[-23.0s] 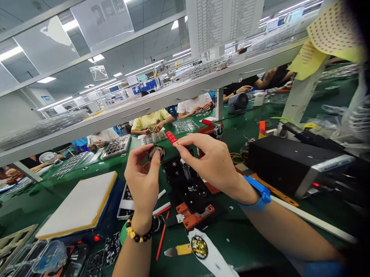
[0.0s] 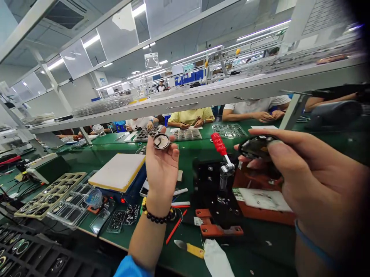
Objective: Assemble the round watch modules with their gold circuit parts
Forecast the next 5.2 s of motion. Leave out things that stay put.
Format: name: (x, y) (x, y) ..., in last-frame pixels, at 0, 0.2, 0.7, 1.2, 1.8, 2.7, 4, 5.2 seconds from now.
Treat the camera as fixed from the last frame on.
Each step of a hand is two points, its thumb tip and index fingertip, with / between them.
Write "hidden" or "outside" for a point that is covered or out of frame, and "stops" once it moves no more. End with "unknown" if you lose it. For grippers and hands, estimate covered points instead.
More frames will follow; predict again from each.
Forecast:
round black watch case: (162, 142) (164, 147) (185, 153) (190, 155) (186, 151) (185, 153) (186, 152) (192, 158)
round watch module with gold circuit: hidden (248, 141) (224, 144) (215, 148) (210, 144) (210, 144) (209, 148) (211, 149)
left hand: (153, 137)/(168, 133) (161, 143)/(169, 138) (206, 146)/(198, 143) (216, 152)/(205, 151) (208, 145)/(197, 146) (209, 148)/(200, 143) (207, 146)/(199, 148) (211, 153)/(209, 151)

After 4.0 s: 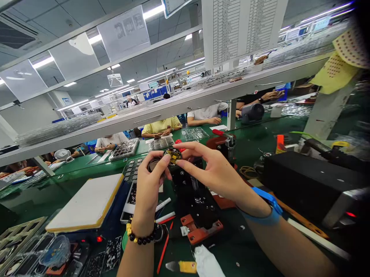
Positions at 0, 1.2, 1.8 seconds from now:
round black watch case: (154, 164) (160, 168) (160, 172)
left hand: (170, 154)/(166, 157) (175, 160)/(173, 158) (177, 161)/(176, 158)
right hand: (178, 161)/(172, 146) (183, 153)/(179, 155) (184, 155)/(180, 156)

